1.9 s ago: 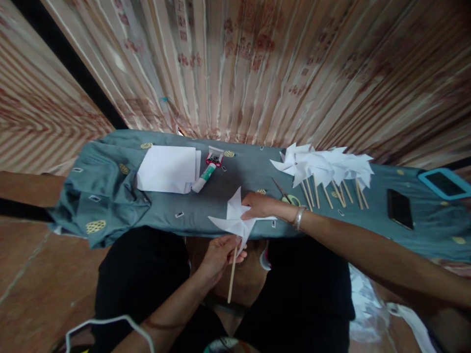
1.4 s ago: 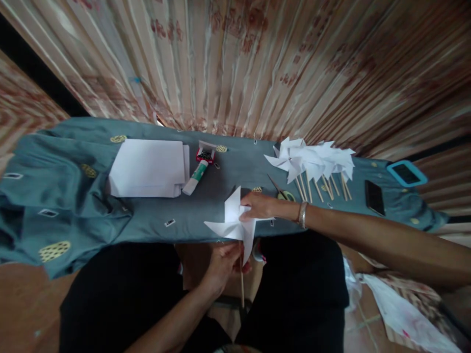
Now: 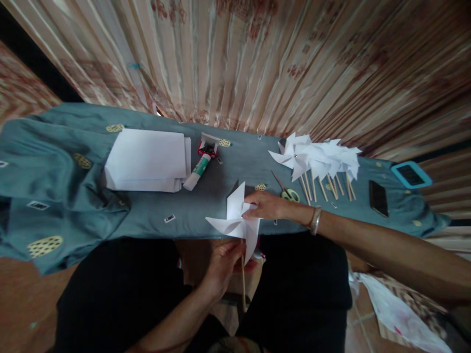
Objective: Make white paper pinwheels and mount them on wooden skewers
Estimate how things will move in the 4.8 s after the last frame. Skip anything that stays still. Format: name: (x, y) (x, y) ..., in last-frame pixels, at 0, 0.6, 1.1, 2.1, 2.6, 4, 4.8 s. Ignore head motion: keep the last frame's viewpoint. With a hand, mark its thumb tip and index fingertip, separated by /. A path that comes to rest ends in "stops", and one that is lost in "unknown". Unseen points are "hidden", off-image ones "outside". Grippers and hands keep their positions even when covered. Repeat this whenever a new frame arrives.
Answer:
left hand: (251, 241)/(252, 247) (253, 242)/(251, 249) (252, 242)/(251, 250) (252, 242)/(250, 249) (251, 242)/(250, 249) (249, 238)/(249, 254) (248, 237)/(249, 258)
right hand: (245, 218)/(246, 219) (246, 217)/(247, 217) (247, 214)/(243, 203) (243, 215)/(243, 218) (241, 218)/(244, 219) (241, 218)/(247, 216) (241, 217)/(249, 219)

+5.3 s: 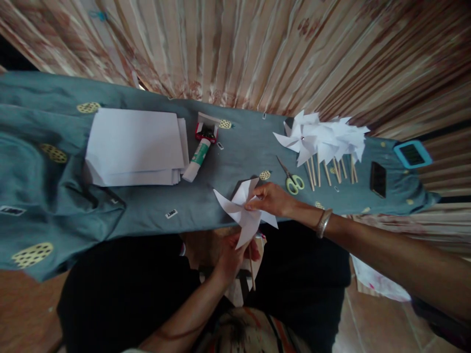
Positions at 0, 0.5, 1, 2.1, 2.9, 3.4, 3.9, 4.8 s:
white paper pinwheel on wooden skewer: (244, 213) (244, 211) (243, 211) (245, 210) (246, 195) (246, 182) (255, 147) (239, 134)
left hand: (260, 235)/(256, 246) (258, 232)/(256, 246) (257, 230)/(256, 246) (259, 233)/(256, 237) (260, 221)/(255, 222) (261, 207)/(255, 211) (270, 173)/(260, 180) (260, 160)/(250, 161)
right hand: (245, 206)/(246, 207) (244, 207)/(246, 208) (245, 207)/(251, 206) (245, 206)/(247, 208) (246, 191)/(248, 193) (257, 168)/(249, 180) (290, 149)/(270, 163) (247, 197)/(245, 202)

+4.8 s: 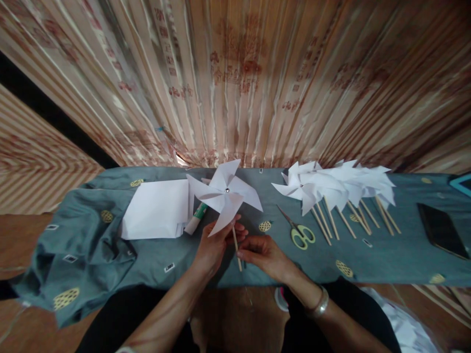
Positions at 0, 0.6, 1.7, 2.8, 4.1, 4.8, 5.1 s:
white paper pinwheel on wooden skewer: (227, 195) (228, 194) (230, 192) (249, 202) (243, 198) stops
left hand: (240, 219)/(240, 217) (239, 219)/(240, 218) (240, 224)/(240, 220) (257, 237)/(255, 236) (252, 233)/(251, 230) (250, 235)/(255, 238) (251, 237)/(254, 240)
right hand: (235, 254)/(239, 259) (235, 253)/(236, 257) (237, 249)/(238, 254) (283, 205)/(282, 203) (271, 216)/(268, 214) (257, 227)/(256, 225) (276, 211)/(275, 216)

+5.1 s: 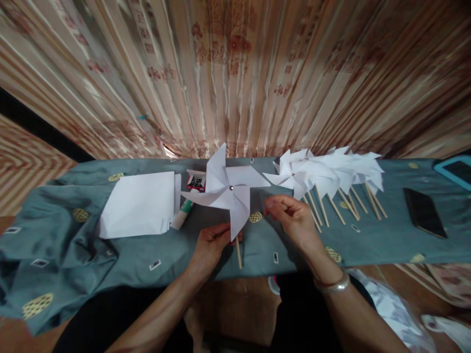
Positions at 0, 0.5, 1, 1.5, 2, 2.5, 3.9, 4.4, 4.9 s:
white paper pinwheel on wooden skewer: (231, 191) (222, 184) (228, 180) (245, 190) (237, 184) stops
left hand: (239, 230)/(243, 233) (234, 223)/(235, 222) (237, 229)/(237, 224) (248, 241)/(248, 236) (242, 234)/(243, 228) (242, 234)/(244, 228) (239, 235)/(242, 228) (238, 232)/(242, 228) (239, 234)/(243, 232)
right hand: (264, 203)/(264, 207) (227, 257)/(235, 266) (244, 237)/(248, 243) (281, 189)/(281, 182) (264, 204)/(263, 194) (245, 218)/(246, 205) (268, 198)/(269, 188) (246, 216)/(247, 207) (234, 225)/(238, 226)

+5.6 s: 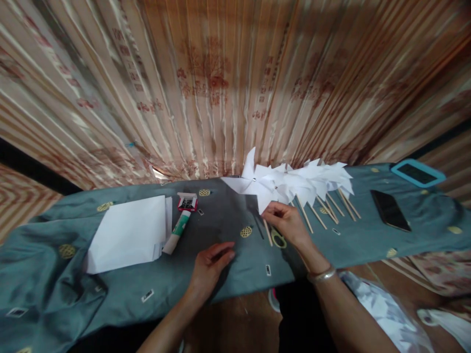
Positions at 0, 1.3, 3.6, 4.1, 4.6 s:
white paper pinwheel on wooden skewer: (255, 183) (261, 192) stops
black smartphone: (390, 210) (390, 210) hidden (210, 239) (209, 238)
left hand: (235, 253)/(235, 246) (235, 261)/(238, 254) (249, 250)/(254, 241) (209, 234)/(225, 226) (197, 228)/(216, 223)
right hand: (260, 215)/(263, 218) (291, 208)/(289, 207) unknown

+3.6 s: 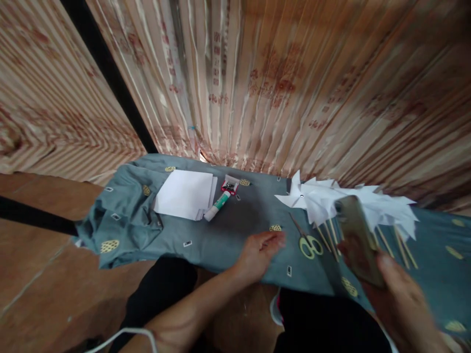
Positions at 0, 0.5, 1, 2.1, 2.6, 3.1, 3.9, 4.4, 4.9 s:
black smartphone: hidden (258, 212) (255, 212) (260, 216) (263, 216) (265, 218) (264, 217) (268, 223) (276, 227)
left hand: (283, 239)/(287, 235) (252, 212)/(262, 212) (238, 205)/(253, 208) unknown

